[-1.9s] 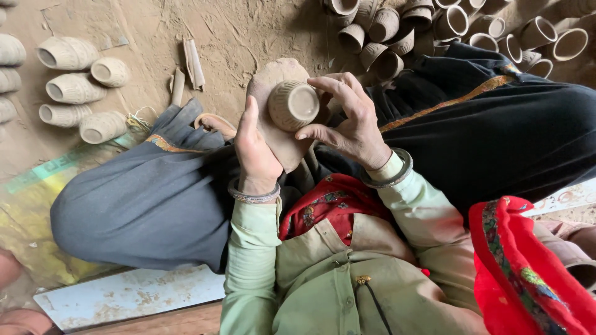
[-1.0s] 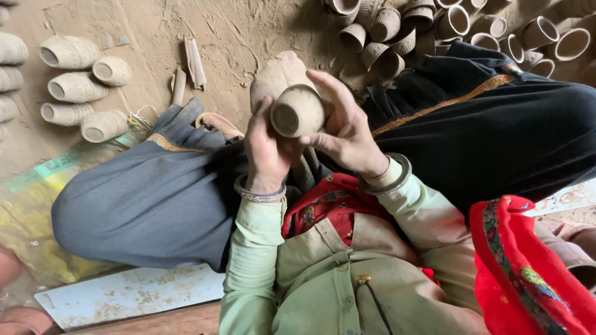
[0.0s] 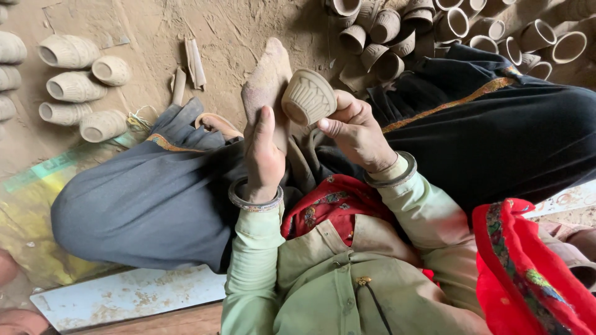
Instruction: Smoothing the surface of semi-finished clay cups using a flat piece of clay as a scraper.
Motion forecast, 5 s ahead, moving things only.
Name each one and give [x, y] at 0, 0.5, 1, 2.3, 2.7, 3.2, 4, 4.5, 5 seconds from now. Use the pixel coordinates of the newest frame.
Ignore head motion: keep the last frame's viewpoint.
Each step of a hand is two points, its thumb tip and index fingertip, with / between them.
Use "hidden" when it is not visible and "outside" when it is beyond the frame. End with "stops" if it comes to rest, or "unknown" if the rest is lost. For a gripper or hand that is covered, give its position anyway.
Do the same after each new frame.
small patterned clay cup: [308, 98] [306, 102] [309, 104] [314, 108] [319, 101] [320, 94] [314, 103] [311, 110] [315, 109]
flat clay scraper piece: [268, 91] [287, 67] [284, 83] [281, 82] [263, 91] [289, 126] [288, 101] [269, 100] [281, 115]
left hand: [269, 117]/[267, 95] [297, 87]/[287, 46] [303, 105]/[288, 60] [305, 98]/[283, 57] [250, 90]/[248, 54] [322, 145]/[304, 100] [308, 120]/[296, 83] [267, 113]/[272, 80] [313, 121]/[302, 86]
right hand: [321, 124]/[312, 102] [310, 128]/[301, 117] [311, 134]/[300, 113] [320, 128]/[315, 116] [337, 116]/[323, 100] [349, 108]/[323, 82] [321, 128]/[319, 117] [321, 136]/[319, 127] [316, 135]/[311, 124]

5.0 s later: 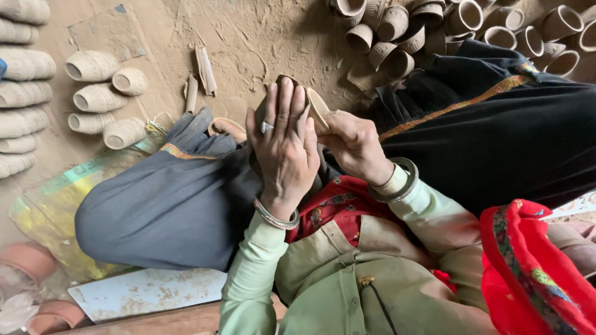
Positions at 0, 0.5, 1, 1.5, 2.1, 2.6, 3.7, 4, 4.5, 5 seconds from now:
small patterned clay cup: [317, 112] [327, 95] [312, 118] [318, 115] [329, 103] [313, 115] [342, 95] [314, 128] [335, 114] [317, 129]
flat clay scraper piece: [282, 121] [288, 132] [284, 113] [297, 139] [290, 126] [280, 113] [298, 118] [301, 134] [297, 117] [304, 140]
left hand: [314, 125]/[301, 91] [327, 130]/[316, 99] [295, 106]/[299, 85] [274, 111]/[298, 89] [326, 132]/[316, 91] [319, 117]/[311, 83] [331, 130]/[324, 95] [289, 111]/[306, 95] [324, 134]/[322, 99] [288, 115]/[302, 95]
right hand: [320, 138]/[314, 128] [323, 128]/[321, 115] [324, 140]/[319, 126] [324, 145]/[319, 112] [326, 137]/[320, 113] [319, 141]/[316, 128] [325, 145]/[323, 136] [321, 151]/[317, 134] [321, 143]/[323, 136] [324, 157]/[317, 127]

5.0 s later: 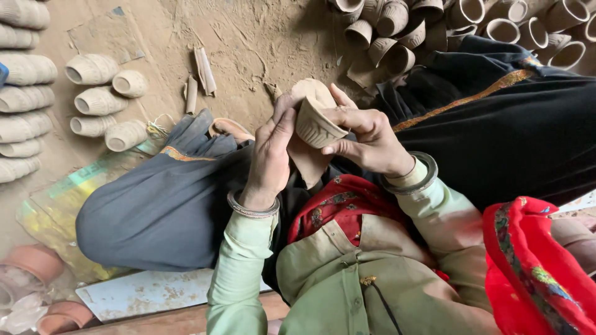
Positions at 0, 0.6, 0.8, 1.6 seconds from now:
small patterned clay cup: [319, 124] [320, 118] [315, 108] [341, 93]
flat clay scraper piece: [305, 135] [285, 110] [284, 112] [299, 119]
left hand: [289, 110]/[304, 90] [275, 110]/[290, 91] [269, 108]/[284, 84] [268, 124]/[277, 98]
right hand: [326, 152]/[318, 121] [328, 148]/[322, 133] [332, 130]/[319, 109] [360, 83]/[330, 77]

